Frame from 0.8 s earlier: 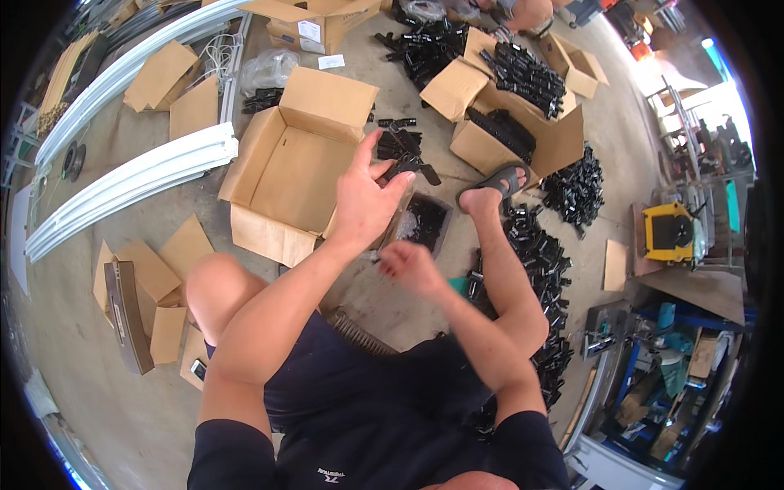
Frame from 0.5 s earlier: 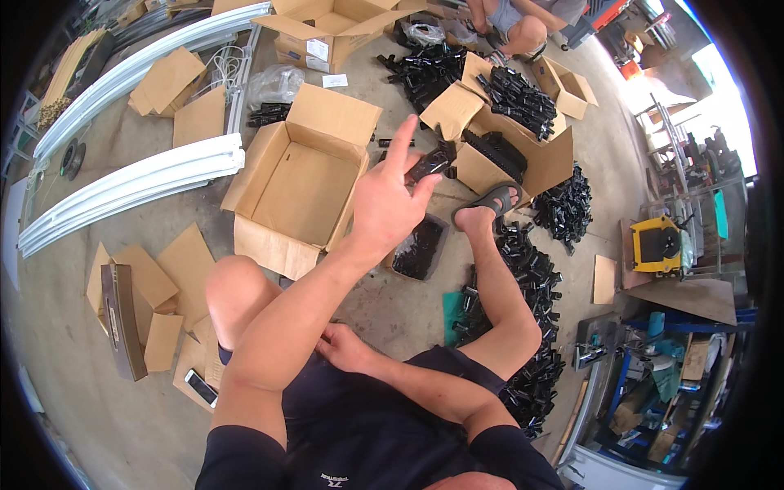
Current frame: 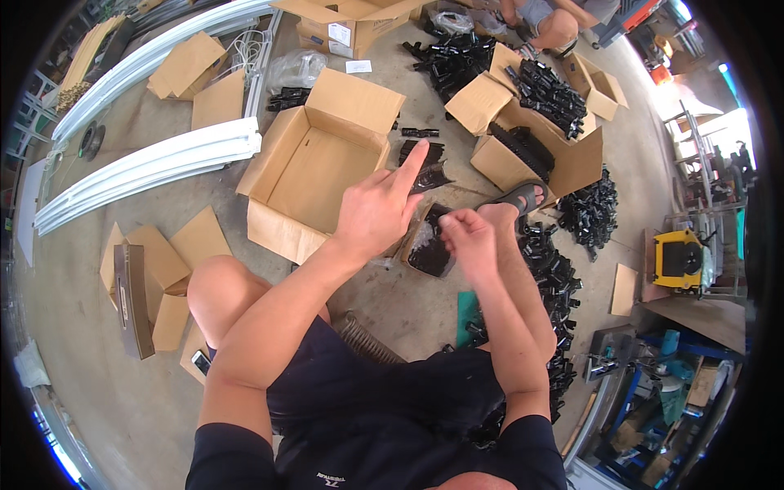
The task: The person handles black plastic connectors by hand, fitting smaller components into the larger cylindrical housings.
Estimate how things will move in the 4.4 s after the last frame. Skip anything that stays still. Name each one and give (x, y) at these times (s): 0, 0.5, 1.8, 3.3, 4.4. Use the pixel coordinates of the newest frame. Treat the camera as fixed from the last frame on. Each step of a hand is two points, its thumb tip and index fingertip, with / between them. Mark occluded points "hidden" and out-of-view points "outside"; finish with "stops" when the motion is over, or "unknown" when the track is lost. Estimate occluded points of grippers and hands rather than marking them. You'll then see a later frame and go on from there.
black hinged plastic connector: (426, 179) (436, 209) (446, 219) (404, 159) (430, 208)
left hand: (417, 201)/(423, 141) (422, 224)/(444, 181) (429, 231)/(448, 190) (391, 168)/(393, 159) (422, 219)/(414, 200)
right hand: (443, 220)/(442, 224) (479, 218)/(479, 206) (447, 225)/(445, 210) (405, 231)/(407, 224) (442, 217)/(437, 216)

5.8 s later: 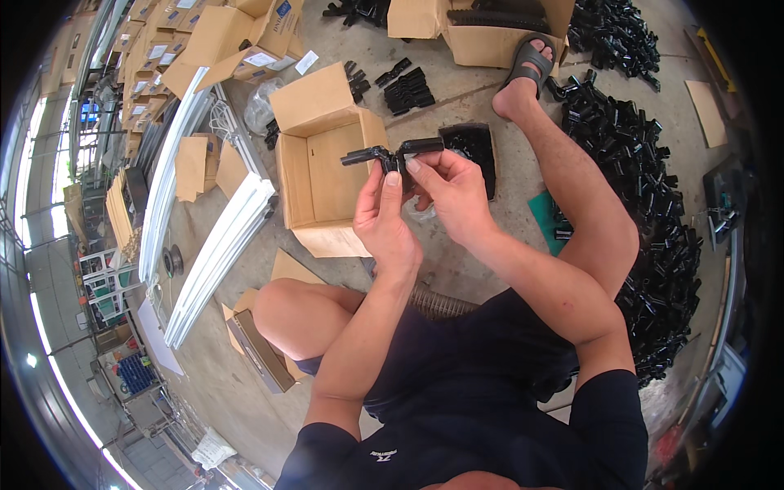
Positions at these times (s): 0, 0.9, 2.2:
black hinged plastic connector: (393, 159) (394, 159) (375, 159)
left hand: (390, 177)/(381, 159) (394, 178)/(384, 159) (369, 179)/(366, 160)

